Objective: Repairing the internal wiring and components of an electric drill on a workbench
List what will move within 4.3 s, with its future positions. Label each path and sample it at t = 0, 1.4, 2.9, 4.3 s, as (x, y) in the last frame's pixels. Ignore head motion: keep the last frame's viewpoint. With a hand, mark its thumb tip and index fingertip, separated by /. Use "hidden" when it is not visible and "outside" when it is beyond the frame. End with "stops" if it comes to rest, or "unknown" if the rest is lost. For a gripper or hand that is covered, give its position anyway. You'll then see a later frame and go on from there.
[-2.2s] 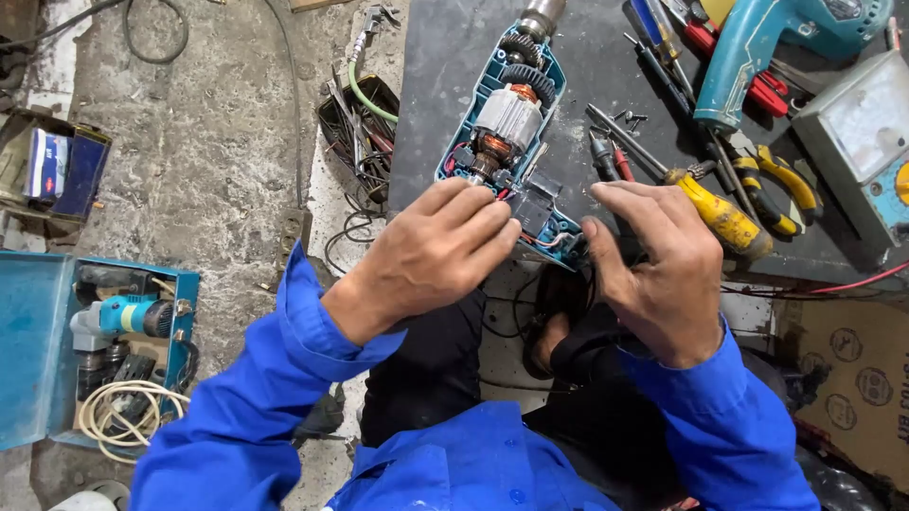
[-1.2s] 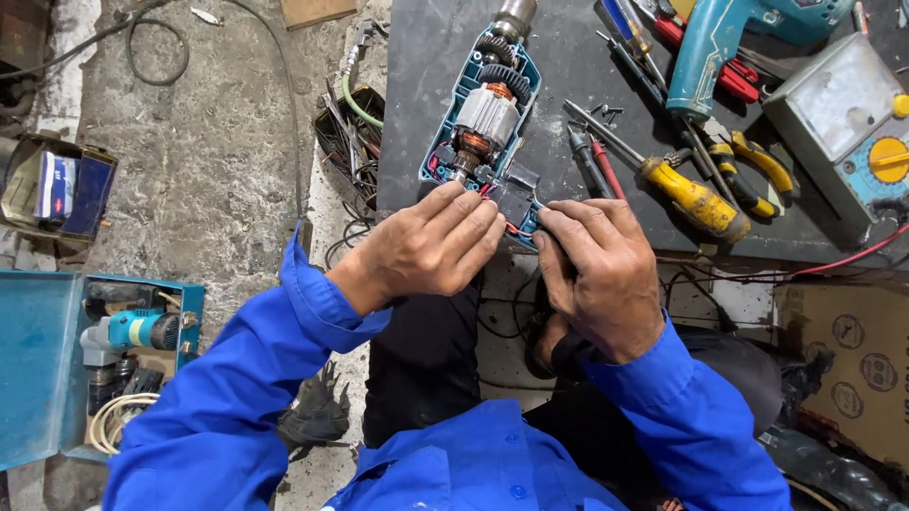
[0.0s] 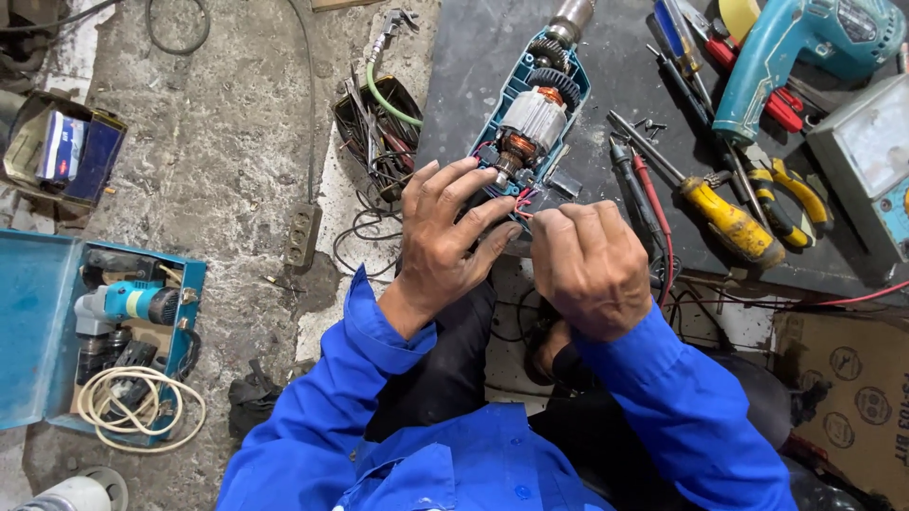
opened teal electric drill with exposed motor: (521, 145) (523, 145) (529, 146) (545, 139)
left hand: (523, 223)/(515, 201) (535, 222)/(529, 218) (515, 203)/(486, 152) (541, 251)/(588, 197)
right hand: (542, 217)/(544, 217) (553, 219)/(568, 188) (536, 232)/(572, 160) (587, 275)/(603, 250)

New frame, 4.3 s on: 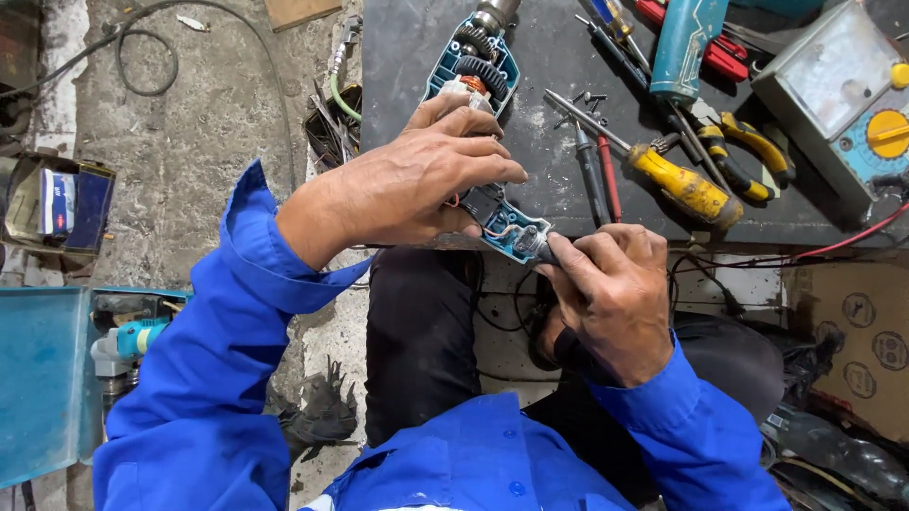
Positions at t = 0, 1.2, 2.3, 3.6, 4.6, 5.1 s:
opened teal electric drill with exposed motor: (472, 131) (453, 120) (433, 131) (446, 131) (448, 103) (449, 101)
long screwdriver with blue and clear handle: (623, 34) (623, 34) (623, 34) (623, 34) (606, 0) (634, 26)
left hand: (484, 245)/(521, 184) (444, 212)/(502, 151) (425, 197)/(440, 181) (499, 271)/(533, 223) (530, 229)/(546, 183) (538, 224)/(534, 185)
right hand: (540, 261)/(550, 234) (529, 253)/(541, 232) (521, 256)/(534, 230) (587, 231)/(601, 202) (632, 16)/(618, 36) unknown

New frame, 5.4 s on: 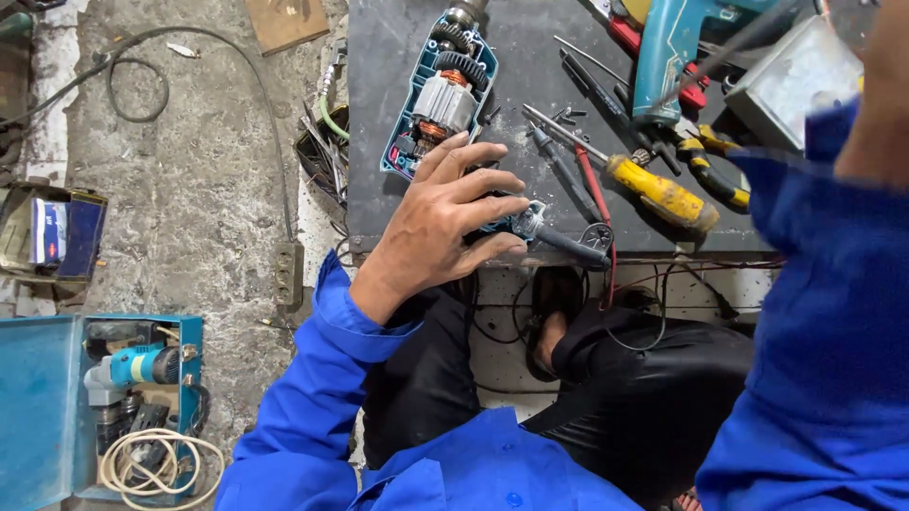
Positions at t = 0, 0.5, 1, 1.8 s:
long screwdriver with blue and clear handle: (635, 69) (678, 109) (673, 94) (682, 163)

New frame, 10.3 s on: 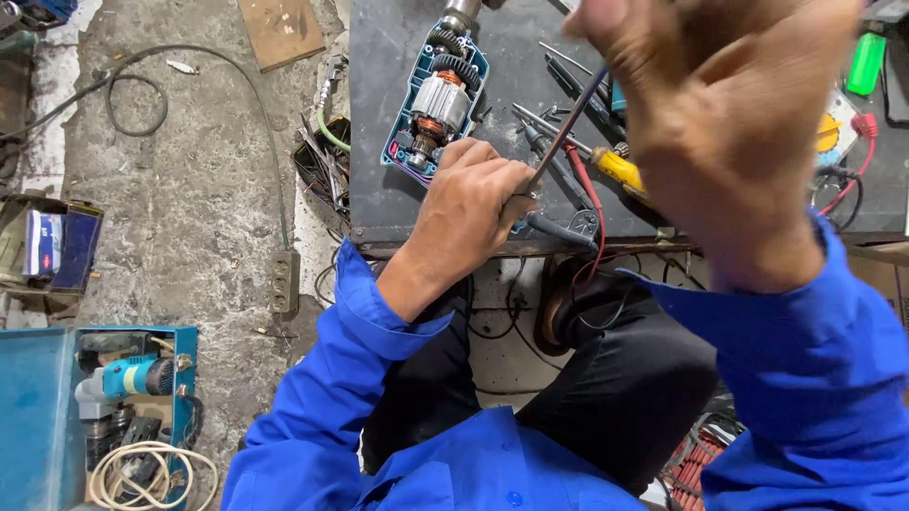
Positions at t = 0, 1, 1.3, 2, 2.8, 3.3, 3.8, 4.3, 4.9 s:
long screwdriver with blue and clear handle: (604, 68) (880, 140) (746, 166) (722, 183) (725, 188) (726, 188) (726, 192) (742, 184) (739, 171)
left hand: (540, 205)/(527, 186) (529, 208)/(534, 198) (531, 209)/(522, 189) (535, 211)/(514, 204) (537, 217)/(513, 203) (540, 214)/(533, 205) (560, 194)/(518, 178) (532, 116)/(527, 106) (519, 223)/(509, 204)
right hand: outside/(582, 26) (769, 129)/(778, 111) (659, 156)/(663, 137) (642, 167)/(646, 153) (645, 172)/(650, 157) (647, 172)/(651, 158) (647, 174)/(650, 160) (663, 172)/(661, 154) (652, 169)/(640, 160)

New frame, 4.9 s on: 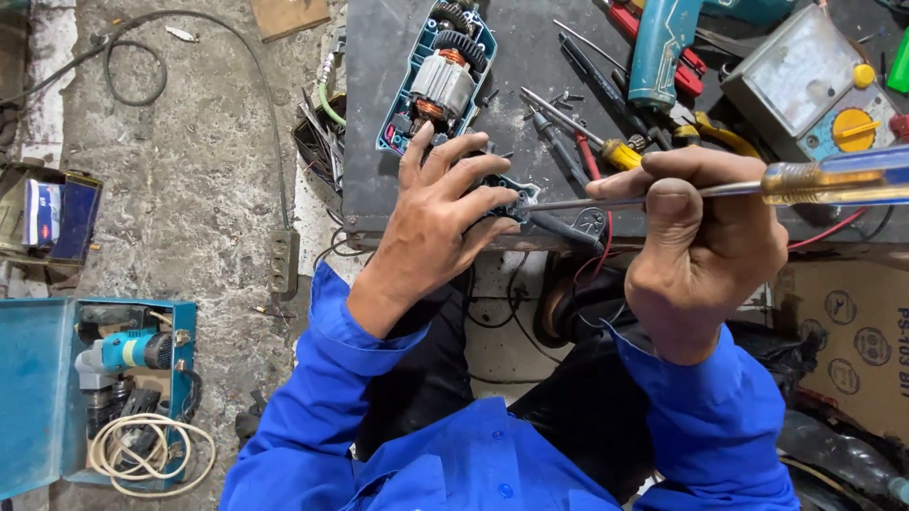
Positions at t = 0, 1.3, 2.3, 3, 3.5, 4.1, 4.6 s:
long screwdriver with blue and clear handle: (774, 185) (610, 197) (625, 149) (569, 176) (607, 174) (551, 236) (504, 191)
left hand: (521, 221)/(511, 200) (521, 229)/(519, 168) (518, 220)/(510, 187) (518, 226)/(512, 191) (519, 226)/(523, 190) (523, 216)/(509, 218) (534, 217)/(501, 219)
right hand: (672, 177)/(659, 163) (785, 157)/(737, 183) (790, 45)/(750, 14) (808, 12)/(717, 104) outside/(775, 66) unknown

